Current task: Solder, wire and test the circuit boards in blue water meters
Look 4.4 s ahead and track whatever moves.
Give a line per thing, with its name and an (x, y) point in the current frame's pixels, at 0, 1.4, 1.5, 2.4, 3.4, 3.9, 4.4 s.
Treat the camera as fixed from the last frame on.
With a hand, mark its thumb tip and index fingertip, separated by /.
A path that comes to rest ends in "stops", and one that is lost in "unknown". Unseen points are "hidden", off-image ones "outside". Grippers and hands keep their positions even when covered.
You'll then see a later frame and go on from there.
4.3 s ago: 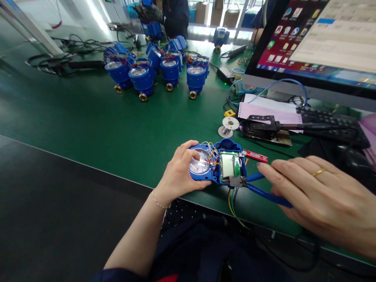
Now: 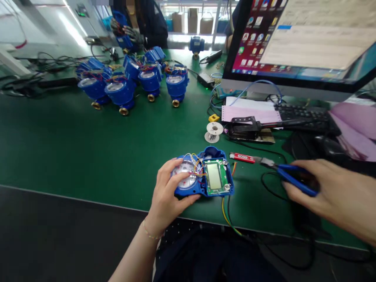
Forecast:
blue-handled cutting pliers: (287, 172) (258, 181) stops
black and red soldering iron: (285, 124) (324, 132) (324, 133) (351, 137) (362, 128) hidden hidden
right hand: (279, 183)/(288, 167) (307, 131)/(310, 134) (309, 131)/(311, 135) (322, 139)/(324, 131) (371, 128)/outside unknown

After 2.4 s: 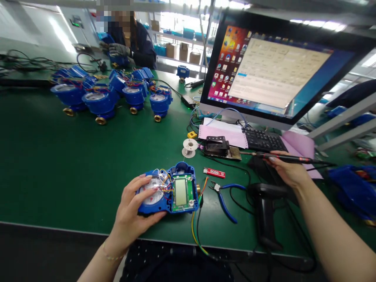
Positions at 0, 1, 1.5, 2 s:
left hand: (161, 205)/(155, 190) (163, 206)/(155, 190) (166, 212)/(155, 191) (166, 212)/(155, 191)
right hand: (269, 159)/(271, 152) (295, 152)/(298, 151) unknown

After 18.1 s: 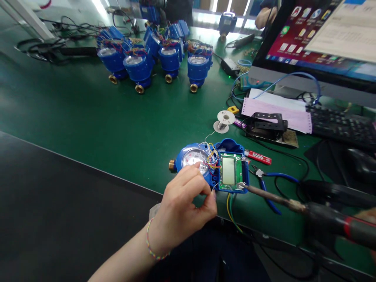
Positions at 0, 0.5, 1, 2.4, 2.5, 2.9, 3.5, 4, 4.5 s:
blue water meter with open housing: (211, 166) (211, 166) (211, 166) (220, 187) (221, 187) (227, 187) (227, 187) (228, 189) (230, 189)
black and red soldering iron: hidden outside (312, 125) (333, 127) stops
white spool of solder wire: (224, 121) (233, 120) (228, 122) stops
green circuit board with LCD: (231, 172) (231, 172) (231, 172) (237, 165) (238, 164) (236, 160) (236, 159) (237, 159) (240, 157)
left hand: (210, 190)/(208, 202) (181, 155)/(176, 159) (167, 140)/(162, 144) (207, 190)/(205, 168) (208, 191)/(205, 169) (216, 180)/(218, 157) (220, 173)/(229, 170) (226, 171)/(218, 174) (214, 161)/(210, 164)

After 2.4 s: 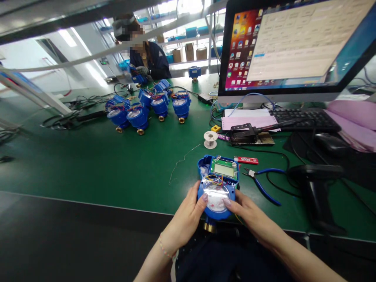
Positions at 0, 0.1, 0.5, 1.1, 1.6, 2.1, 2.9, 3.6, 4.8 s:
green circuit board with LCD: (224, 169) (225, 169) (221, 165) (222, 165) (222, 164) (222, 162) (216, 147) (217, 149) (224, 163)
left hand: (207, 194)/(204, 180) (208, 195)/(204, 180) (210, 184)/(206, 166) (212, 178)/(217, 174) (212, 174)/(208, 178) (202, 169)/(201, 172) (212, 168)/(205, 166) (197, 165)/(194, 177) (187, 172)/(187, 173)
right hand: (225, 199)/(215, 187) (226, 199)/(216, 187) (228, 194)/(218, 185) (227, 190)/(219, 181) (230, 183)/(232, 164) (228, 174)/(224, 146) (223, 160)/(220, 136) (220, 157)/(220, 138) (231, 174)/(231, 155)

